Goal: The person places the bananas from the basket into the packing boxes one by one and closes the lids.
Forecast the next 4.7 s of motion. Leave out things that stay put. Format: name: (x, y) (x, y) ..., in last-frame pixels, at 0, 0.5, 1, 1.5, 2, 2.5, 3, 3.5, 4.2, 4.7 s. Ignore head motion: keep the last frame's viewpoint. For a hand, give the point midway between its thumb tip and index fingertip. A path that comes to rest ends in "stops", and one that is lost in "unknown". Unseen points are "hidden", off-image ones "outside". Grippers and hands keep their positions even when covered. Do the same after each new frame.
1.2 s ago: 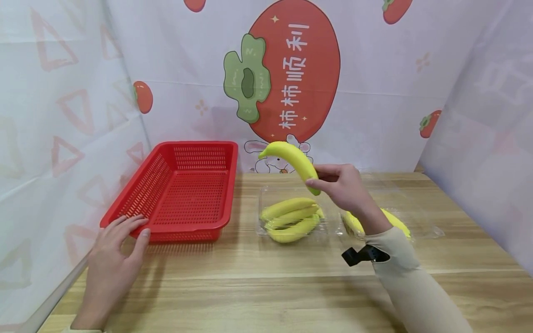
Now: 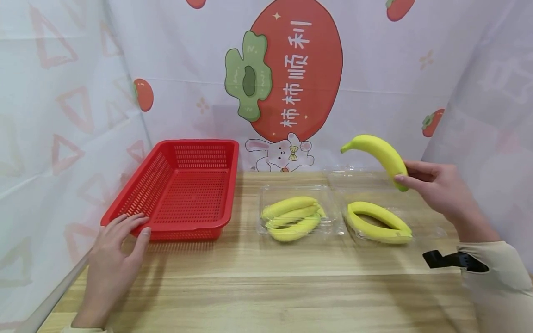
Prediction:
yellow banana with green tip: (381, 150) (388, 161) (387, 186) (380, 199) (378, 203) stops
right hand: (398, 173) (406, 180) (404, 199) (397, 212) (395, 215) (397, 215) (402, 203) (403, 189) (405, 182) (406, 168)

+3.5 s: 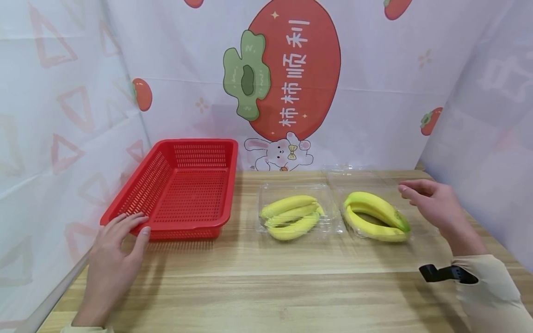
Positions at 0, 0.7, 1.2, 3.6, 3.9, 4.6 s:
clear plastic box with hinged lid: (381, 205) (381, 205) (381, 205) (380, 196) (380, 196) (376, 191)
left hand: (146, 221) (146, 222) (154, 216) (353, 190) (353, 189) (352, 181)
right hand: (402, 187) (403, 180) (405, 166) unknown

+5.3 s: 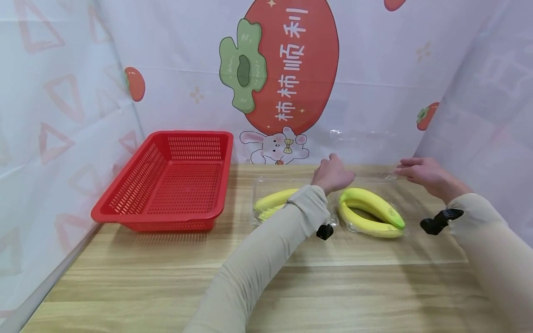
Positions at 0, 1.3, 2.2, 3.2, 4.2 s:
clear plastic box with hinged lid: (373, 185) (382, 190) (382, 212) (377, 216) (375, 215)
left hand: (344, 167) (353, 170) (355, 222) (366, 239) (358, 241)
right hand: (402, 165) (434, 159) (437, 210) (429, 226) (420, 237)

